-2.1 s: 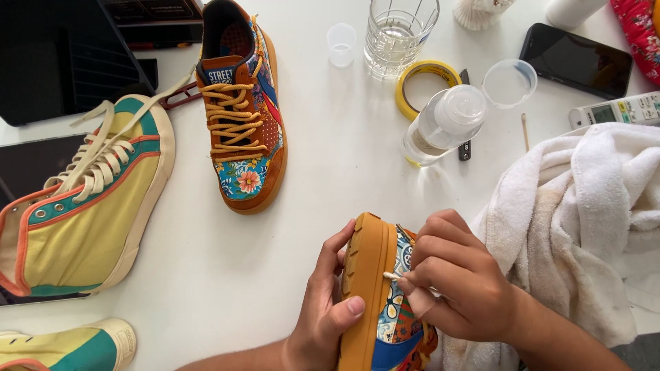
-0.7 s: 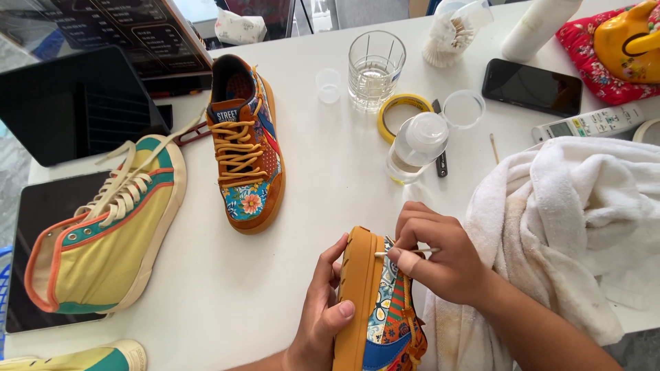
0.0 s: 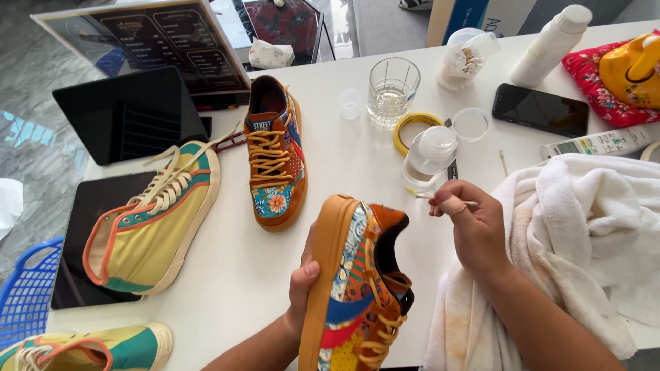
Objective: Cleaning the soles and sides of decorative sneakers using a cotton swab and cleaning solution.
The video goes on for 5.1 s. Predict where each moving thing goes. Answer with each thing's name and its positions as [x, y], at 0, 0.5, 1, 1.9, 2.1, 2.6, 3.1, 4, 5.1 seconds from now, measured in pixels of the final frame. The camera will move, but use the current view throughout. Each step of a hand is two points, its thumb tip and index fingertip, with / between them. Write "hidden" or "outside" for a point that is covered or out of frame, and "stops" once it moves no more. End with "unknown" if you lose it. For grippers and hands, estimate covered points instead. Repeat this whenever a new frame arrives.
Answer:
orange patterned sneaker with red floral toe: [353, 304] [293, 284] [319, 269] [326, 222] [321, 217] [291, 198] [246, 210] [241, 207] [277, 169]
orange patterned sneaker with blue floral toe: [275, 155] [275, 155] [275, 155] [275, 155] [275, 155] [275, 155] [275, 155] [294, 172] [405, 228]
cotton swab: [447, 200] [421, 201] [424, 190] [412, 198] [412, 197] [401, 194] [387, 208] [286, 124] [468, 89]
left hand: [312, 258]/[349, 219] [298, 235]/[345, 226] [297, 223]/[348, 224] [275, 217]/[250, 190] [267, 215]/[241, 190] [248, 218]/[207, 194] [179, 206]/[208, 177] [190, 181]/[212, 163] [311, 197]/[305, 160]
right hand: [443, 199]/[437, 203] [422, 207]/[409, 193] [429, 208]/[421, 177] [403, 230]/[395, 196] [405, 226]/[396, 195] [386, 253]/[387, 191] [369, 275]/[370, 197] [279, 113]/[285, 102] [495, 101]/[454, 112]

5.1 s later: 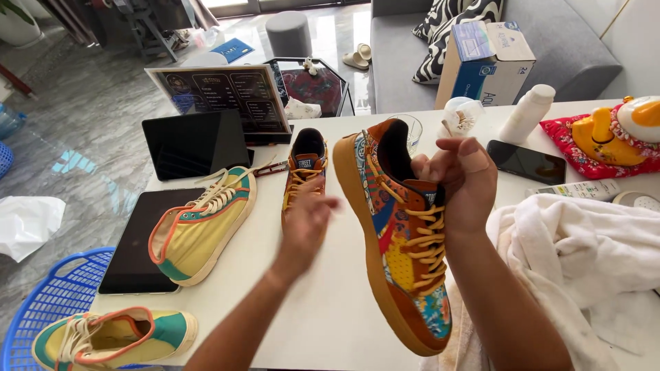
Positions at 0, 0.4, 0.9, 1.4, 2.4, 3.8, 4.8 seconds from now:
orange patterned sneaker with blue floral toe: [400, 232] [375, 240] [350, 232] [342, 230] [301, 229] [317, 225] [290, 258]
cotton swab: [450, 132] [418, 148] [391, 156] [392, 156] [375, 152] [393, 172] hidden
left hand: [326, 210]/[323, 182] [361, 261]/[344, 209] [361, 275]/[322, 209] [354, 273]/[319, 209] [309, 235]/[351, 234] [326, 238]/[367, 252] [280, 260]/[278, 194]
right hand: [468, 141]/[440, 148] [456, 152]/[416, 157] [417, 165]/[389, 172] [416, 167]/[388, 172] [355, 202]/[354, 166] [365, 181]/[364, 158] [406, 210]/[416, 160]

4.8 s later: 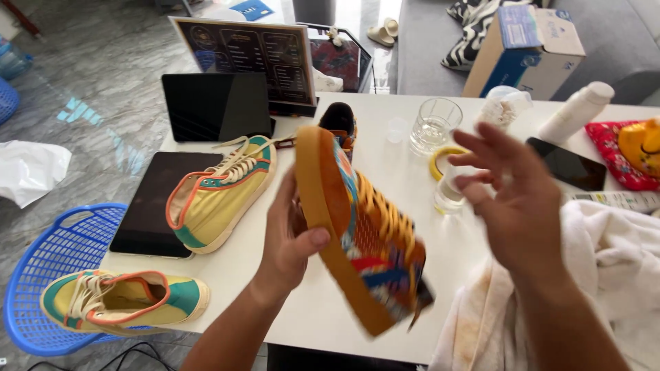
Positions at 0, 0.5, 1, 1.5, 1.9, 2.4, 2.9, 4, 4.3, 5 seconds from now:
orange patterned sneaker with blue floral toe: [359, 235] [370, 288] [387, 295] [403, 283] [393, 252] [391, 243] [391, 244] [391, 253] stops
cotton swab: hidden hidden hidden [468, 206] [440, 218] [430, 227] [428, 220] [424, 224] [422, 219] [417, 228]
left hand: [323, 232]/[313, 156] [364, 250]/[368, 213] [392, 270]/[386, 221] [390, 266]/[399, 232] [385, 242]/[396, 234] [379, 233]/[394, 230] [380, 236]/[392, 231] [381, 247]/[391, 238] stops

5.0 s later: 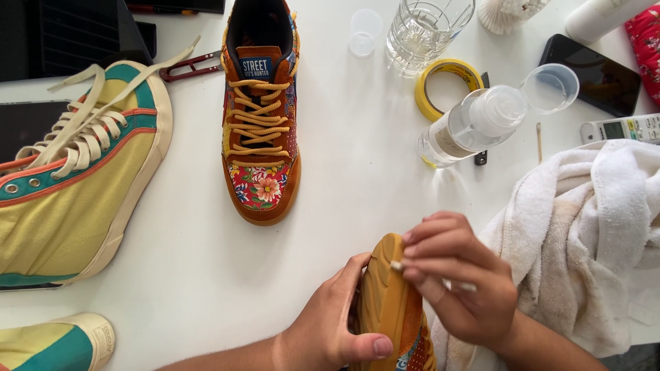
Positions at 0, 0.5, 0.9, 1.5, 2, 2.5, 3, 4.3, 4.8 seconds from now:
orange patterned sneaker with blue floral toe: [395, 314] [393, 316] [389, 318] [386, 319] [383, 320] [385, 324] [408, 352] [402, 346] [420, 369]
cotton swab: [433, 276] [432, 285] [430, 315] [421, 324] [415, 337] [416, 344] [470, 219] [492, 291] [525, 260]
left hand: [387, 346]/[386, 257] [387, 343]/[387, 258] [388, 344]/[387, 259] [388, 344]/[386, 260] [387, 344]/[386, 258] [390, 349]/[386, 260] [379, 370]/[401, 269] [351, 353]/[409, 283] outside/[413, 293]
right hand: [405, 280]/[405, 270] [404, 292]/[403, 285] [405, 301]/[401, 297] [396, 317]/[393, 313] [400, 319]/[395, 317] [402, 319]/[396, 316] [458, 216]/[446, 219] [466, 299]/[465, 303] [498, 265]/[485, 264]

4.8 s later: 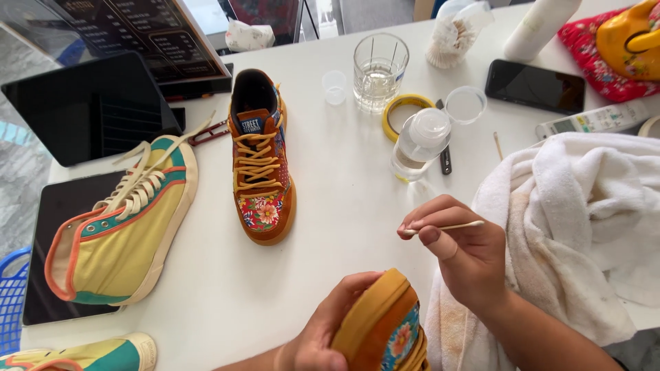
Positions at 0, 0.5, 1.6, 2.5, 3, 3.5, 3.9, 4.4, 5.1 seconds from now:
orange patterned sneaker with blue floral toe: [382, 332] [376, 329] [367, 322] [368, 335] [370, 331] [369, 332] stops
cotton swab: [444, 228] [421, 322] [394, 320] [425, 259] [426, 279] [423, 288] [430, 286] [427, 290] [428, 311]
left hand: [334, 355]/[380, 276] [374, 356]/[371, 271] [366, 350]/[371, 270] [318, 315]/[373, 290] [322, 307]/[374, 295] [323, 310]/[375, 300] [324, 311]/[377, 301] [324, 310]/[376, 301] [332, 305]/[382, 290]
right hand: [426, 235]/[416, 236] [390, 309]/[385, 296] [370, 318]/[368, 299] [413, 269]/[410, 277] [402, 293]/[403, 292] [400, 299]/[399, 295] [403, 301]/[402, 296] [403, 299]/[403, 296] [402, 322]/[398, 315]

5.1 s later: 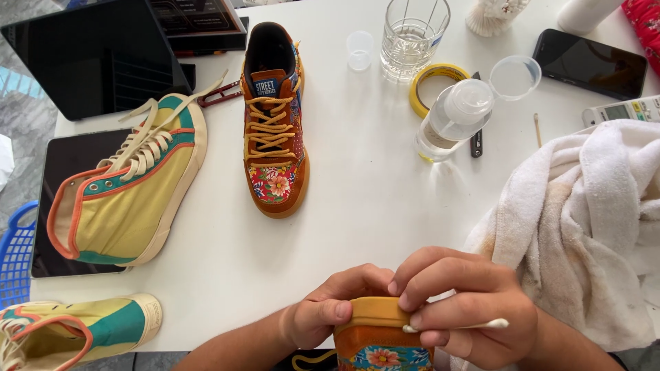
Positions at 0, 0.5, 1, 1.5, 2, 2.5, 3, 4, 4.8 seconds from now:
orange patterned sneaker with blue floral toe: [382, 342] [374, 346] [373, 341] [370, 341] [370, 341] [366, 344] [365, 341] [364, 340] outside
cotton swab: [456, 327] [447, 315] [444, 319] [444, 322] [442, 320] [442, 322] [441, 314] [428, 322] [435, 181]
left hand: [346, 304]/[401, 292] [381, 307]/[404, 303] [381, 302]/[418, 310] [374, 300]/[413, 309] [374, 295]/[414, 305] [375, 294]/[408, 311] [367, 292]/[410, 302] [367, 290]/[407, 303] [362, 268]/[413, 273]
right hand: [424, 335]/[420, 326] [413, 324]/[412, 316] [408, 328]/[407, 313] [407, 327]/[407, 313] [405, 323]/[406, 310] [403, 322]/[403, 308] [404, 314]/[407, 306] [394, 331]/[391, 311] [436, 181]/[437, 185]

